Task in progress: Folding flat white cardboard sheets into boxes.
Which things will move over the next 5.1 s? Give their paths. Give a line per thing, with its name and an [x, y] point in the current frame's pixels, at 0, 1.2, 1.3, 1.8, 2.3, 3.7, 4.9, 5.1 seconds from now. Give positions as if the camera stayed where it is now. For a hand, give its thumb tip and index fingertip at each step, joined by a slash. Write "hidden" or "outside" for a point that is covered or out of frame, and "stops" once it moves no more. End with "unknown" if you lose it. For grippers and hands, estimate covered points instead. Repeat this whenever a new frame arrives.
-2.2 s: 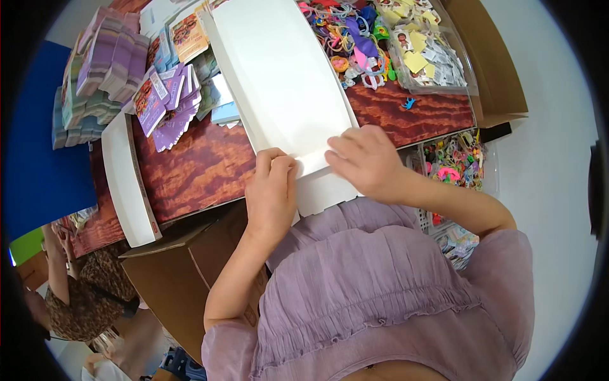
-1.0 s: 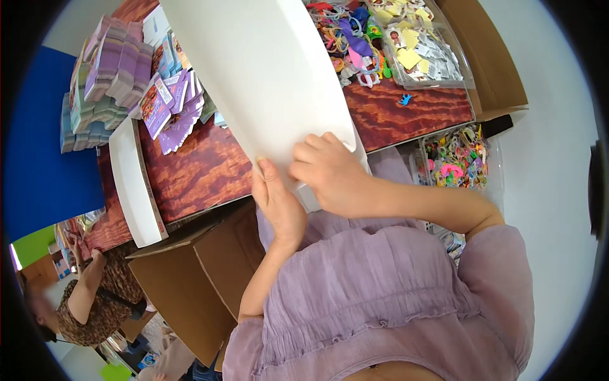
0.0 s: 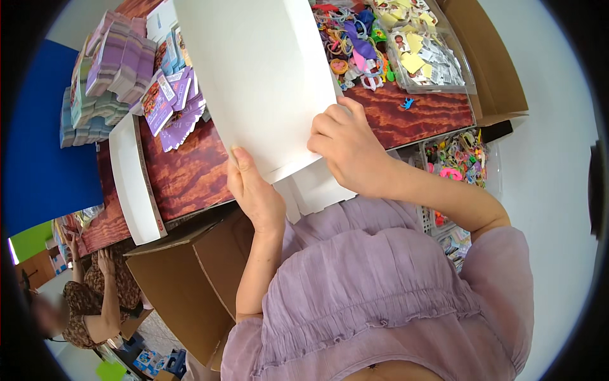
white cardboard box sheet: [262, 71] [286, 103] [293, 106] [296, 110] [298, 107] [287, 93] [281, 90] [285, 88]
left hand: [231, 148]/[257, 141] [268, 194]/[278, 175] [268, 195]/[275, 175] [274, 211]/[283, 191] [274, 208]/[285, 190] [301, 184]/[300, 176] [298, 179]/[299, 171] [300, 183]/[301, 172]
right hand: [331, 151]/[319, 151] [322, 96]/[317, 75] [332, 94]/[328, 57] [383, 163]/[352, 155] [376, 150]/[362, 144] [351, 174]/[344, 160] [333, 165]/[329, 161] [319, 174]/[316, 169]

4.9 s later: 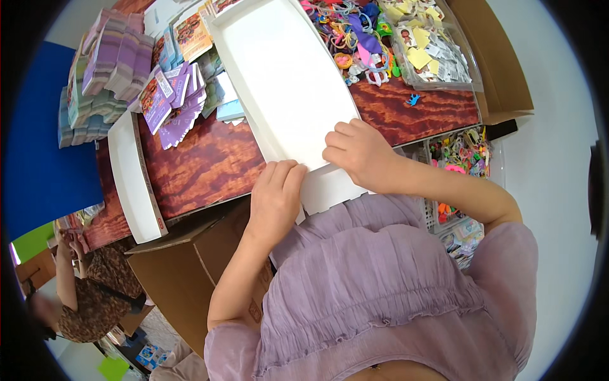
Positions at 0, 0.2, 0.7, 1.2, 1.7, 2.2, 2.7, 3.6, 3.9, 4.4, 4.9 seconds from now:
white cardboard box sheet: [284, 84] [287, 82] [263, 68] [292, 66] [235, 59] [248, 64] [264, 60] [265, 74] [204, 6] outside outside
left hand: [300, 176]/[302, 168] [303, 180]/[304, 169] [258, 153]/[277, 138] [253, 140]/[274, 129] [218, 135]/[243, 118] [224, 132]/[247, 115] [237, 133]/[264, 123] [260, 129]/[225, 108] [268, 75]/[188, 62] [247, 162]/[225, 136] [260, 147]/[255, 128]
right hand: [337, 161]/[333, 158] [323, 171]/[319, 166] [310, 183]/[303, 177] [313, 168]/[307, 163] [323, 138]/[312, 122] [331, 134]/[316, 128] [329, 136]/[323, 136] [324, 100]/[320, 50] [301, 22]/outside outside outside

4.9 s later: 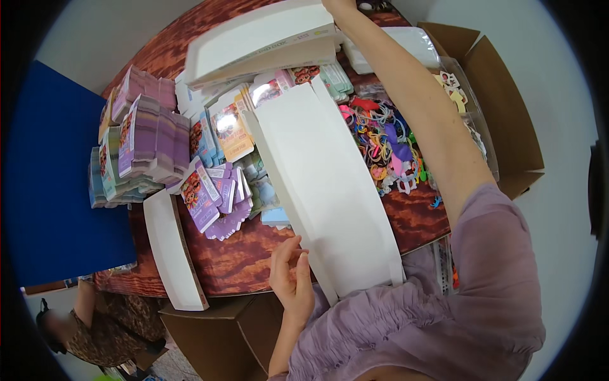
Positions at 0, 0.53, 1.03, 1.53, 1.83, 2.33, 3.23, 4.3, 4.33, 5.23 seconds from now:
white cardboard box sheet: [262, 36] [259, 55] [242, 89] [242, 89] [242, 89] [242, 89] [264, 49] [462, 108] [462, 110] [470, 157]
white cardboard box sheet: [328, 186] [328, 186] [328, 186] [328, 186] [329, 194] [327, 197] [327, 183] [326, 184] [327, 184] [318, 174]
stack of folded white cardboard trays: [266, 63] [266, 63] [266, 63] [266, 63] [266, 63] [266, 63] [264, 67] [451, 118] [450, 120] [456, 171]
left hand: [302, 254]/[297, 238] [209, 328]/[199, 285] unknown
right hand: outside/[325, 1] [307, 19]/[312, 17] [343, 39]/[337, 34] [401, 247]/[388, 242] [402, 268]/[395, 265] [391, 269]/[389, 263] [323, 40]/[342, 35] [485, 156]/[493, 152] [484, 160]/[495, 155] [385, 248]/[377, 244]

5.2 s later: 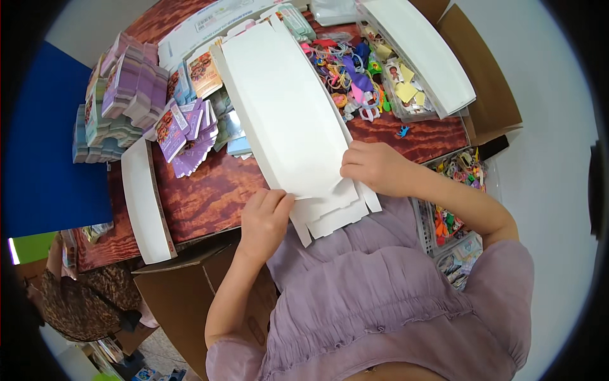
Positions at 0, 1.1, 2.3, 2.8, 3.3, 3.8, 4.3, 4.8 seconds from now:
white cardboard box sheet: [287, 114] [290, 119] [291, 121] [262, 119] [255, 106] [267, 108] [326, 158] [310, 131]
left hand: [286, 207]/[291, 197] [304, 224]/[306, 206] [306, 215]/[306, 207] [277, 195]/[283, 185] [256, 183]/[275, 174] [254, 173]/[269, 163] [261, 173]/[255, 183] [281, 201]/[293, 181]
right hand: [355, 179]/[346, 173] [353, 205]/[349, 195] [331, 206]/[323, 198] [317, 220]/[312, 215] [322, 204]/[312, 197] [331, 178]/[319, 172] [329, 133]/[299, 112] [339, 100]/[332, 92]

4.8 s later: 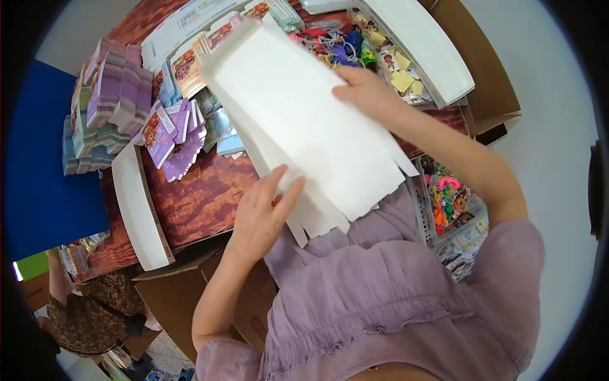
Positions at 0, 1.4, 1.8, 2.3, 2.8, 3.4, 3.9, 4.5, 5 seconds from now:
white cardboard box sheet: [304, 124] [280, 114] [274, 105] [274, 107] [279, 113] [274, 108] [276, 108] [245, 90] [232, 90]
left hand: [277, 199]/[289, 178] [281, 203]/[285, 192] [291, 190]/[293, 186] [311, 217]/[298, 187] [292, 213]/[293, 193] [290, 187]/[286, 183] [297, 198]/[296, 188] [248, 172]/[262, 158] [228, 169]/[245, 156]
right hand: [335, 90]/[327, 83] [355, 174]/[352, 168] [342, 172]/[342, 167] [357, 194]/[335, 172] [350, 192]/[334, 182] [329, 170]/[326, 159] [320, 187]/[313, 183] [297, 192]/[294, 191] [318, 165]/[307, 160]

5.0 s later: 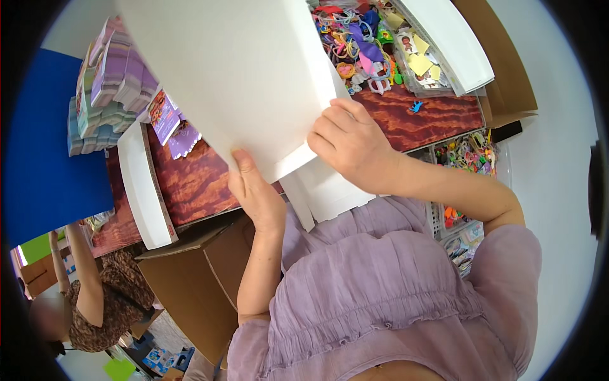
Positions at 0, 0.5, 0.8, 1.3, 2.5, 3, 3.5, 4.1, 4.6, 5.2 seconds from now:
white cardboard box sheet: [238, 67] [244, 59] [238, 61] [431, 15] [454, 35] stops
white cardboard box sheet: [324, 193] [324, 193] [324, 193] [324, 193] [324, 193] [303, 112] [304, 113] [288, 99] [290, 92] [286, 94]
left hand: [232, 148]/[251, 134] [232, 144]/[249, 129] [243, 145]/[254, 130] [303, 141]/[294, 110] [281, 220]/[298, 198] [288, 226]/[301, 209] [270, 214]/[288, 195] [303, 193]/[303, 188] [305, 189]/[304, 182] [300, 192]/[301, 182]
right hand: [326, 146]/[314, 139] [321, 145]/[313, 144] [313, 153]/[311, 148] [446, 97]/[441, 88] [385, 174]/[370, 165] [388, 186]/[377, 178] [389, 158]/[378, 156] [363, 181]/[358, 175] [367, 193]/[353, 173] [353, 172]/[344, 162]

